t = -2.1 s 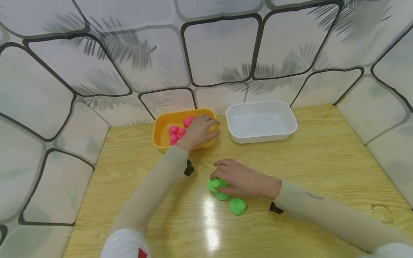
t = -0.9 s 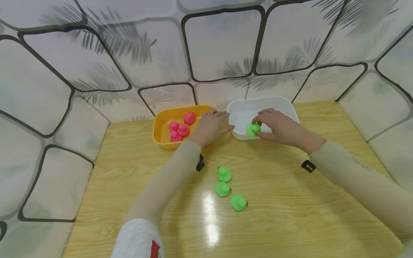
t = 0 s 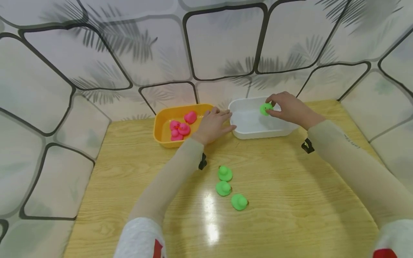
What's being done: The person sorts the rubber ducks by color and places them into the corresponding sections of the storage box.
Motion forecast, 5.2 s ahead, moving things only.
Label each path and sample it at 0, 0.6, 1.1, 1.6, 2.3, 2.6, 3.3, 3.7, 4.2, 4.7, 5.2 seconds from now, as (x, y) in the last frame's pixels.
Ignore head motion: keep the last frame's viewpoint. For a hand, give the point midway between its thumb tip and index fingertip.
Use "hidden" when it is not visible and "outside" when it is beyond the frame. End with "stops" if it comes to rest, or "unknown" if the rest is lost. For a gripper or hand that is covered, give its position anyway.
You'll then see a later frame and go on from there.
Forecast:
green rubber duck: (267, 109) (263, 124) stops
green rubber duck: (239, 202) (239, 202) (239, 202) (239, 202) (239, 202) (239, 202) (239, 202) (239, 202) (240, 202) (244, 200) (251, 184)
right hand: (266, 109) (270, 113) (272, 120) (267, 134) (259, 161) (256, 173) (245, 198) (243, 205) (243, 205) (246, 200) (253, 184)

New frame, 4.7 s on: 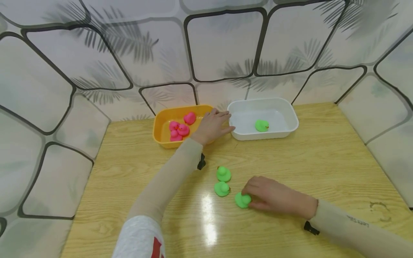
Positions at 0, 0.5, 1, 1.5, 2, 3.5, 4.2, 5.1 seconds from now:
green rubber duck: (243, 200) (249, 185) (256, 164) (259, 138) (257, 129) (245, 129) stops
right hand: (245, 201) (252, 185) (259, 164) (262, 139) (260, 130) (255, 128) (243, 152) (226, 186)

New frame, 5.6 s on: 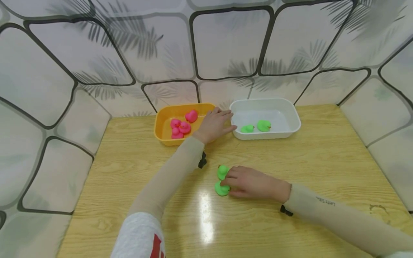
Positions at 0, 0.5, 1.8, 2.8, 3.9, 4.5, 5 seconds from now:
green rubber duck: (222, 188) (226, 190) (251, 171) (274, 140) (275, 128) stops
right hand: (225, 190) (228, 192) (253, 172) (277, 140) (285, 121) (277, 131) (262, 146)

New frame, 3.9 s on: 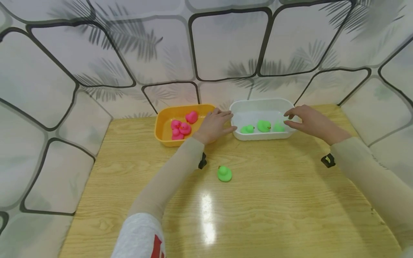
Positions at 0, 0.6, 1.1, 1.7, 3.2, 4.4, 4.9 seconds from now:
green rubber duck: (225, 174) (225, 174) (225, 174) (225, 174) (231, 178) (255, 152) (260, 138)
right hand: (285, 121) (277, 132) (261, 147) (243, 161) (228, 176) (253, 150) (260, 136)

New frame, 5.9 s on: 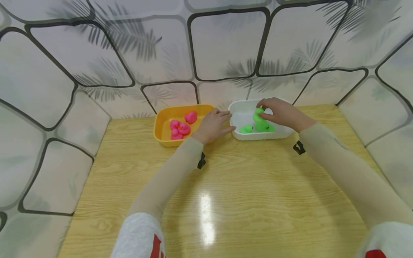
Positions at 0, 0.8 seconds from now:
green rubber duck: (259, 115) (251, 112)
right hand: (258, 113) (250, 110)

